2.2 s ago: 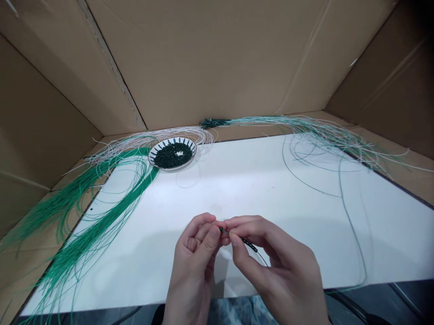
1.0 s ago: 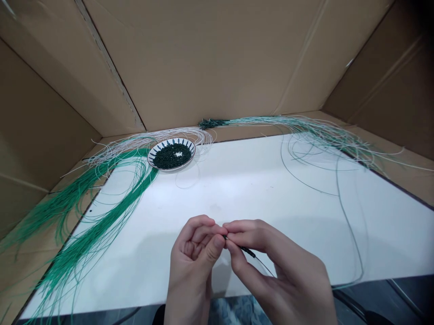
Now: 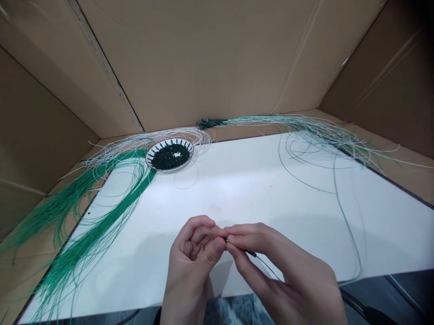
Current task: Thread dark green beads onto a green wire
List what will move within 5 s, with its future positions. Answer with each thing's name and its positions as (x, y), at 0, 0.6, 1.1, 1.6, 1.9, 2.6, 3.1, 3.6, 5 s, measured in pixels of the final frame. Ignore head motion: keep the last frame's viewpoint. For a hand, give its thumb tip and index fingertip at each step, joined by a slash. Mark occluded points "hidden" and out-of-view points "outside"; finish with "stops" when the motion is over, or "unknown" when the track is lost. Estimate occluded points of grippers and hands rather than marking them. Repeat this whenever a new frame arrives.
green wire strung with dark green beads: (250, 253) (242, 244) (218, 226) (225, 229) (223, 228) (275, 248) (260, 222) (222, 219) (225, 215)
left hand: (228, 233)/(212, 223) (223, 235)/(226, 248) (206, 218)/(205, 236) (207, 216)/(207, 233) (200, 216)/(201, 229) (268, 253)/(275, 238) (257, 225)/(257, 238) (202, 226)/(203, 213) (198, 217)/(199, 234)
right hand: (229, 246)/(225, 248) (229, 245)/(222, 247) (220, 228)/(220, 247) (217, 234)/(209, 223) (210, 233)/(204, 224) (288, 241)/(284, 253) (311, 214)/(319, 230) (260, 213)/(254, 212) (211, 223)/(208, 226)

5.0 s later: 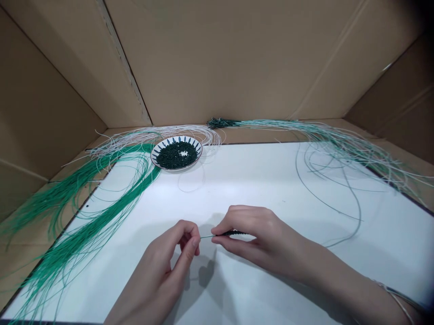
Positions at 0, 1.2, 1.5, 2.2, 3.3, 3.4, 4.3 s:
green wire strung with dark green beads: (233, 233) (213, 215) (217, 220) (229, 234) (225, 245) stops
left hand: (202, 232)/(201, 251) (188, 219)/(186, 219) (190, 221)/(185, 223) (200, 229)/(200, 235) (204, 249)/(212, 250) (204, 250)/(212, 251) (206, 249)/(213, 248)
right hand: (215, 240)/(211, 243) (230, 234)/(232, 224) (226, 231)/(226, 220) (244, 238)/(241, 236) (242, 245)/(238, 247) (242, 246)/(238, 249) (239, 244)/(239, 249)

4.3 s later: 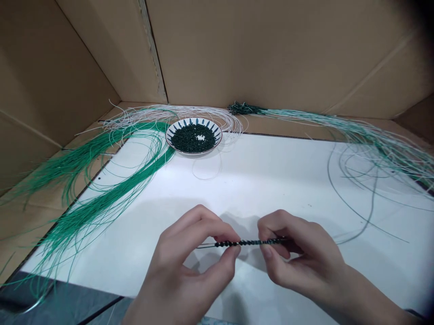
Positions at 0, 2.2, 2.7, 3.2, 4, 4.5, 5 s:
green wire strung with dark green beads: (250, 242) (387, 191) (259, 99) hidden hidden hidden hidden
bundle of beaded green wires: (261, 111) (261, 111) (261, 111) (261, 111) (260, 120) (282, 106) (269, 118)
right hand: (263, 245)/(269, 252) (427, 191)/(403, 203) (253, 101)/(251, 97) (249, 116)/(248, 112) (259, 127)/(258, 122) (275, 119)/(275, 115) (264, 126)/(260, 121)

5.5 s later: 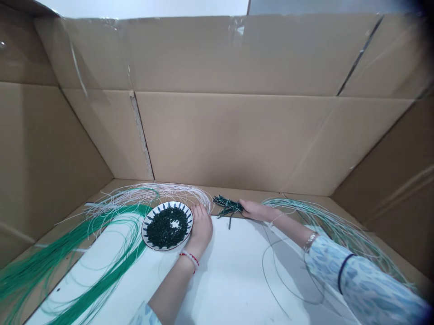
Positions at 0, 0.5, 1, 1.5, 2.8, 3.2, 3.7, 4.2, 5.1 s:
bundle of beaded green wires: (237, 207) (244, 212) (246, 192) (229, 188) (226, 181) (223, 184) (222, 183) (222, 184) (222, 187)
left hand: (211, 216)/(209, 206) (211, 215)/(208, 206) (217, 218)/(217, 207) (219, 220)/(219, 210) (216, 204)/(214, 201) (216, 204)/(214, 202) (220, 207)/(219, 206) (217, 204)/(217, 204) (217, 203)/(216, 203)
right hand: (237, 213)/(235, 208) (244, 216)/(241, 211) (243, 200)/(241, 195) (223, 193)/(220, 189) (224, 186)/(218, 186) (221, 188)/(215, 188) (219, 187)/(214, 187) unknown

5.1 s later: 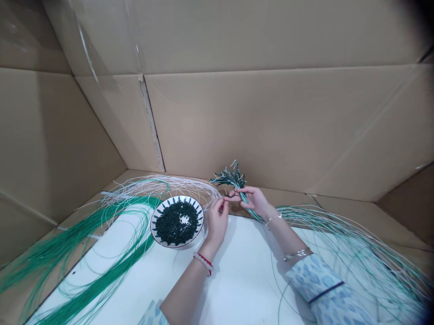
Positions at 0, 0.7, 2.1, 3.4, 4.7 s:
bundle of beaded green wires: (237, 183) (247, 175) (242, 301) outside outside
left hand: (231, 201)/(230, 201) (236, 209)/(232, 202) outside outside outside
right hand: (235, 186)/(229, 185) (243, 180)/(236, 181) outside outside outside

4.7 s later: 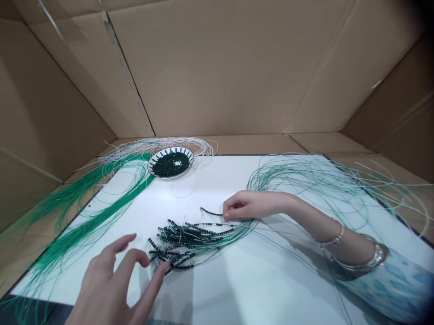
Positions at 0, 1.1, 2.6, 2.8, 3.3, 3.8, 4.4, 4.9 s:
green wire strung with dark green beads: (216, 214) (223, 189) (211, 189) (203, 213) (206, 204) (202, 195) (198, 207) (203, 207)
left hand: (158, 261)/(143, 264) (211, 216)/(216, 223) (194, 248)/(200, 241) (193, 243)/(198, 246) (192, 238)/(198, 243) (198, 208)/(201, 204) (186, 230)/(193, 237) (191, 219)/(194, 225)
right hand: (226, 220)/(231, 224) (242, 219)/(245, 216) (216, 203)/(222, 208) (213, 236)/(220, 227) (211, 222)/(221, 223) (202, 221)/(215, 223) (207, 220)/(218, 226) (204, 221)/(219, 224)

